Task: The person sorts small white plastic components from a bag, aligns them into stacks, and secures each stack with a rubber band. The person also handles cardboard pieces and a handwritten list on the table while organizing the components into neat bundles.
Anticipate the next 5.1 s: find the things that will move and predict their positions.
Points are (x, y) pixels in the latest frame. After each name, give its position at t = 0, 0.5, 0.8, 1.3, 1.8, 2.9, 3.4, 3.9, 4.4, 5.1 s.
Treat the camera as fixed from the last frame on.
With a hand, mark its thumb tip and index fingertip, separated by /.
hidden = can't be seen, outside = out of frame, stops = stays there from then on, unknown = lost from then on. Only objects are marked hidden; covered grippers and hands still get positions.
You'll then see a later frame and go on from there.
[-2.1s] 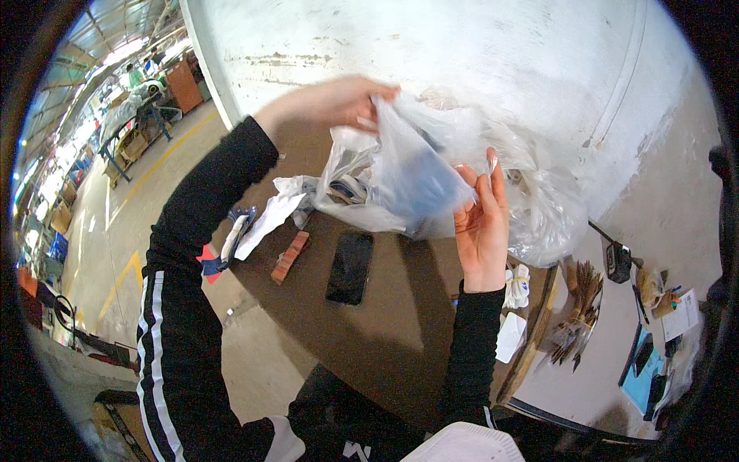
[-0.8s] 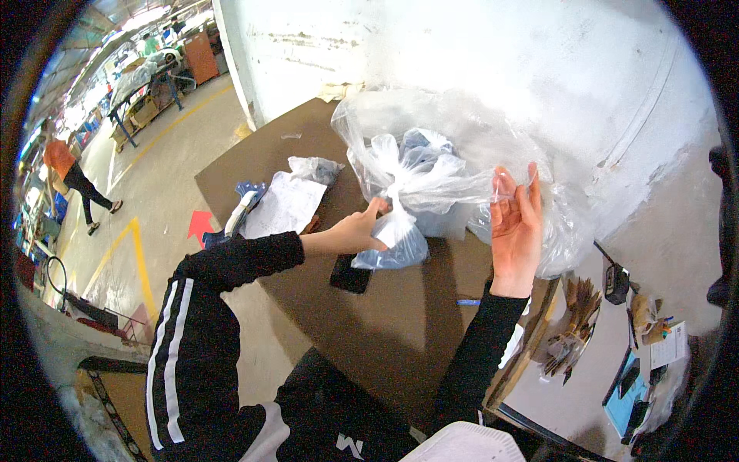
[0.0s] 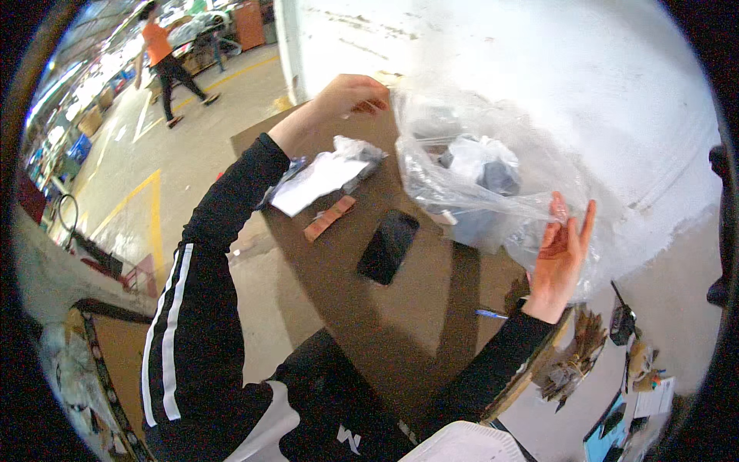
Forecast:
large clear plastic bag: (479, 179) (456, 178) (455, 172) (480, 178) (464, 171) (455, 170) (465, 179) (453, 158) (455, 175) (376, 37)
handwritten paper sheet: (318, 181) (316, 203) (313, 200) (332, 181) (452, 115) (449, 156) (449, 156) (446, 154) (435, 183) hidden
bundle of navy and white pieces: (275, 185) (272, 185) (266, 191) (324, 162) (425, 121) hidden hidden hidden hidden hidden
small bag of gray pieces: (360, 154) (360, 154) (360, 154) (360, 154) (360, 154) (319, 123) hidden hidden hidden hidden
left hand: (377, 102)/(382, 103) (292, 198)/(274, 168) (283, 185)/(277, 169) (348, 130)/(366, 111) (421, 113)/(423, 116) (318, 116)/(314, 108) (414, 135)/(424, 121) outside (486, 167)/(503, 158) outside
right hand: (571, 217)/(586, 198) (570, 214)/(582, 193) (565, 214)/(575, 192) (568, 218)/(581, 198) (565, 210)/(576, 191) (573, 214)/(586, 198) (571, 212)/(582, 196) (553, 194)/(557, 172) (562, 207)/(569, 184) (450, 394)/(430, 389)

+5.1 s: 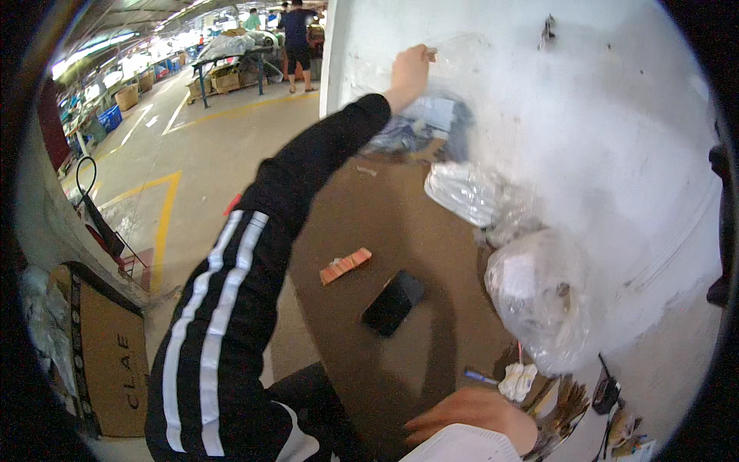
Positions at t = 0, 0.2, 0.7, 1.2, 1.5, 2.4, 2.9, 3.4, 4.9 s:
large clear plastic bag: (421, 110) (359, 174) (366, 199) stops
black smartphone: (393, 304) (393, 304) (393, 304) (407, 299) (382, 275) (372, 269) stops
bundle of curved cardboard pieces: (562, 410) (562, 410) (562, 410) (562, 410) (562, 410) (559, 424) (521, 289) (471, 292) (471, 292)
stack of white components: (517, 381) (517, 381) (517, 381) (517, 381) (517, 381) (450, 339) (441, 263) (453, 322) (447, 343)
yellow rubber band: hidden hidden hidden (531, 370) (531, 370) (481, 298) (448, 254) (457, 314) (449, 349)
left hand: (430, 56)/(430, 63) (402, 159)/(404, 160) (355, 257)/(364, 247) (377, 332)/(393, 317) (365, 309)/(377, 301) (458, 336)/(459, 321) (428, 250)/(454, 256) (455, 324)/(465, 318) (443, 362)/(454, 338)
right hand: (439, 433)/(420, 427) (381, 458)/(362, 455) (382, 449)/(360, 447) outside outside (550, 429)/(580, 427) (528, 325)/(561, 294) (477, 333)/(480, 327) (459, 365)/(463, 369)

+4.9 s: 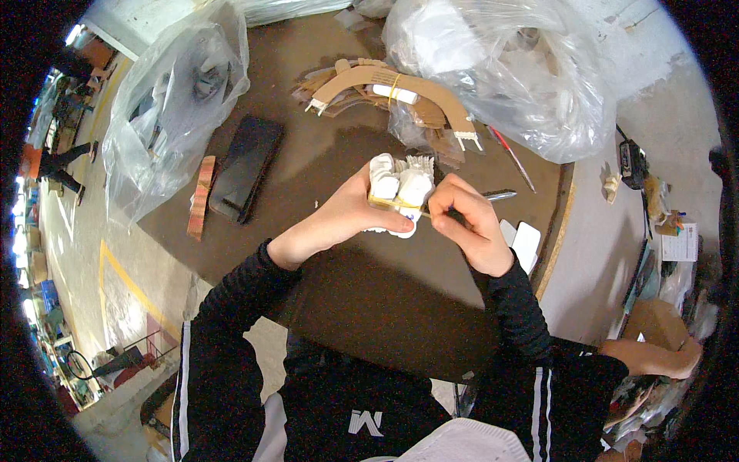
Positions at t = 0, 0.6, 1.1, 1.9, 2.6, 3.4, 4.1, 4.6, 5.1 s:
handwritten paper sheet: hidden hidden (188, 100) (150, 86) (317, 169) (304, 179) stops
stack of white components: (400, 193) (423, 237) (417, 228) (396, 236) (396, 227) (440, 208) (440, 203) (419, 186) (413, 187)
banded stack of white components: hidden hidden hidden hidden (415, 186) (402, 163) stops
yellow rubber band: (406, 207) (472, 213) (471, 215) (480, 163) stops
yellow rubber band: hidden hidden hidden hidden hidden (444, 205) (434, 197) (427, 192) hidden
left hand: (412, 226)/(408, 172) (409, 273)/(427, 203) (415, 249)/(423, 192) (164, 127)/(145, 117) (280, 174)/(275, 145) (436, 200)/(434, 180) (445, 223)/(449, 210) (425, 197)/(431, 165) (423, 214)/(425, 171)
right hand: (436, 225)/(446, 224) (558, 179)/(537, 167) (553, 201)/(540, 199) (416, 274)/(390, 213) (419, 268)/(391, 217) (457, 219)/(460, 194) (451, 210)/(453, 176) (443, 196)/(444, 164) (427, 214)/(434, 175)

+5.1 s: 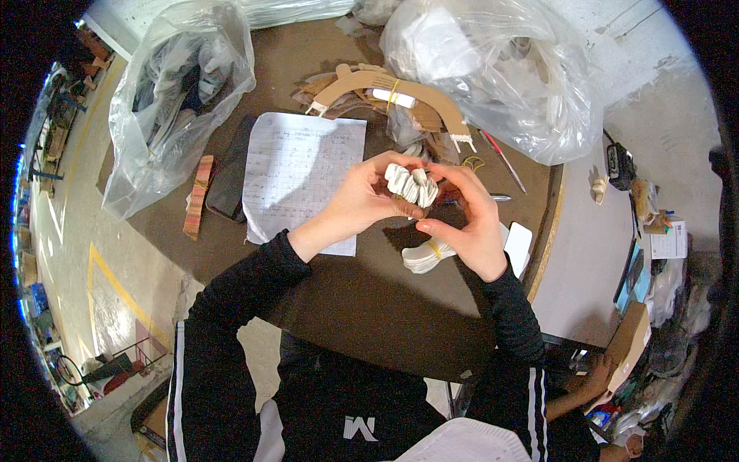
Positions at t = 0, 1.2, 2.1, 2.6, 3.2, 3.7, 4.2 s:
yellow rubber band: hidden (413, 200) (404, 204) (396, 189) (395, 196) (400, 194) (410, 197)
left hand: (418, 214)/(419, 172) (403, 183)/(427, 165) (404, 237)/(430, 169) (411, 219)/(415, 155) (399, 216)/(392, 145) (400, 214)/(396, 143) (395, 204)/(405, 143)
right hand: (423, 214)/(429, 176) (430, 207)/(433, 195) (422, 230)/(422, 217) (423, 215)/(430, 200) (410, 217)/(414, 208) (416, 215)/(423, 213) (427, 210)/(426, 218)

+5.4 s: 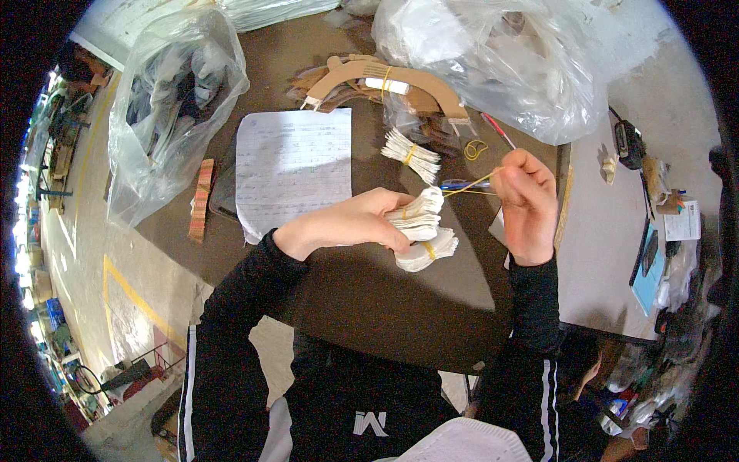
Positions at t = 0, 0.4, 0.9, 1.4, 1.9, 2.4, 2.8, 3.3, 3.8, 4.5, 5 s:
stack of white components: (417, 215) (415, 201) (417, 184) (437, 180) (470, 172) (425, 191) (412, 191) (408, 196) (398, 193) (401, 199) (417, 226)
banded stack of white components: hidden hidden hidden (407, 180) (400, 169) (379, 183) stops
yellow rubber band: (471, 185) (474, 150) stops
left hand: (407, 250)/(425, 221) (414, 243)/(436, 205) (425, 212)/(406, 155) (419, 204)/(412, 163) (395, 193)/(395, 173) (419, 237)/(421, 158) (424, 241)/(413, 159) (421, 209)/(434, 188) (418, 203)/(432, 188) (426, 206)/(436, 190) (409, 199)/(437, 200)
right hand: (505, 167)/(501, 174) (462, 185)/(466, 171) (410, 206)/(424, 167) (430, 189)/(436, 163) (476, 158)/(462, 153) (420, 199)/(424, 171) (405, 204)/(415, 169) (404, 247)/(409, 156) (406, 236)/(414, 150) (404, 237)/(400, 169) (401, 252)/(388, 208)

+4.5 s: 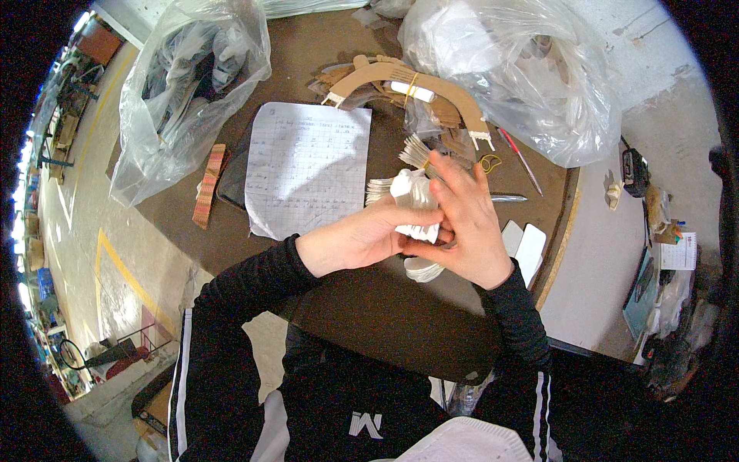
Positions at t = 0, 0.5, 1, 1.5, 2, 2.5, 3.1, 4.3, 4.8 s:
stack of white components: (416, 206) (429, 234) (428, 218) (433, 227) (431, 219) (433, 236) (434, 231) (424, 200) (421, 203)
left hand: (440, 215)/(450, 200) (423, 207)/(449, 210) (438, 209)/(454, 208) (427, 206)/(451, 206) (437, 225)/(453, 212) (433, 211)/(450, 202) (441, 244)/(448, 237) (435, 215)/(443, 201) (436, 217)/(434, 201)
right hand: (413, 244)/(420, 176) (409, 258)/(404, 214) (407, 251)/(434, 175) (409, 255)/(420, 197) (405, 248)/(421, 196) (412, 252)/(413, 214) (417, 255)/(411, 220) (448, 210)/(458, 180) (455, 207)/(449, 195)

